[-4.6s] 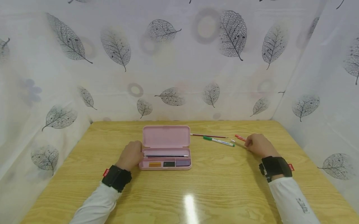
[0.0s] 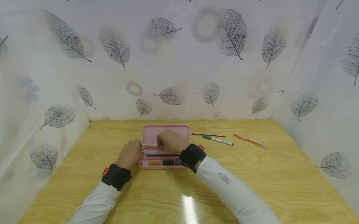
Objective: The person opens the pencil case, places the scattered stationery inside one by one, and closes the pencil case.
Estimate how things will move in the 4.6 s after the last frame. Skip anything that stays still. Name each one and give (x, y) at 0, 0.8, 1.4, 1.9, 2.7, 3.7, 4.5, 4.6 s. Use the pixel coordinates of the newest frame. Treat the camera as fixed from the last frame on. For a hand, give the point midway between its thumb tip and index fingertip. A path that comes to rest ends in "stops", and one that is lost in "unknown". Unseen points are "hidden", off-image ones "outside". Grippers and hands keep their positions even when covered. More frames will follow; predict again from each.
yellow pencil with eraser tip: (156, 147) (156, 151) (164, 153) stops
right hand: (160, 147) (159, 149) (159, 149) (162, 143) (185, 134) (210, 133) (212, 138) (213, 138)

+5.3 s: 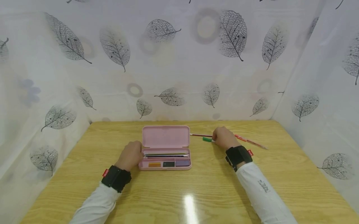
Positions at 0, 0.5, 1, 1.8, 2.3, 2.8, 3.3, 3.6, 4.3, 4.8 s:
white marker with green cap: (213, 141) (212, 139) (208, 132) (194, 127) (182, 127) (170, 129) (163, 136) (162, 141) (162, 149) (162, 152)
right hand: (214, 141) (213, 139) (209, 133) (195, 128) (182, 128) (170, 130) (163, 137) (162, 142) (160, 150) (163, 150)

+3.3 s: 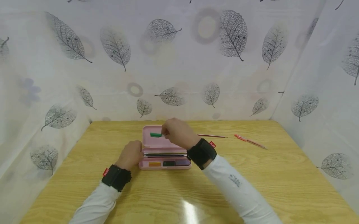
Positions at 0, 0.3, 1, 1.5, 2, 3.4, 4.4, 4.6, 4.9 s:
white marker with green cap: (163, 135) (162, 140) (162, 148) (162, 152) (163, 152) (168, 154) stops
right hand: (163, 136) (163, 141) (161, 149) (163, 150) (163, 150) (183, 147) (238, 125) (243, 125) (249, 129)

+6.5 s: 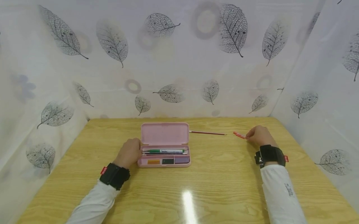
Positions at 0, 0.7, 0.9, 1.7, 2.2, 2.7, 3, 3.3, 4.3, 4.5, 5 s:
red pen with clear barrel: (246, 138) (246, 138) (246, 139) (245, 135) (237, 126) (227, 126) (219, 126) (211, 127) (172, 135) (169, 137) (162, 144)
right hand: (247, 140) (249, 141) (249, 141) (247, 137) (240, 129) (230, 127) (224, 128) (214, 129) (174, 136) (172, 138) (165, 143)

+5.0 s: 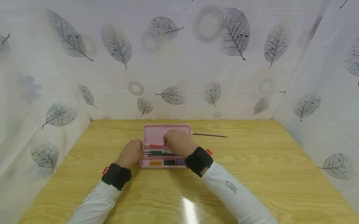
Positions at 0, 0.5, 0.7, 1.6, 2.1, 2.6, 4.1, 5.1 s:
dark red striped pencil: (210, 135) (210, 135) (210, 135) (210, 135) (210, 135) (210, 135) (202, 135) (204, 128)
right hand: (167, 144) (163, 148) (163, 148) (164, 149) (167, 143) (192, 123) (203, 135) (206, 128)

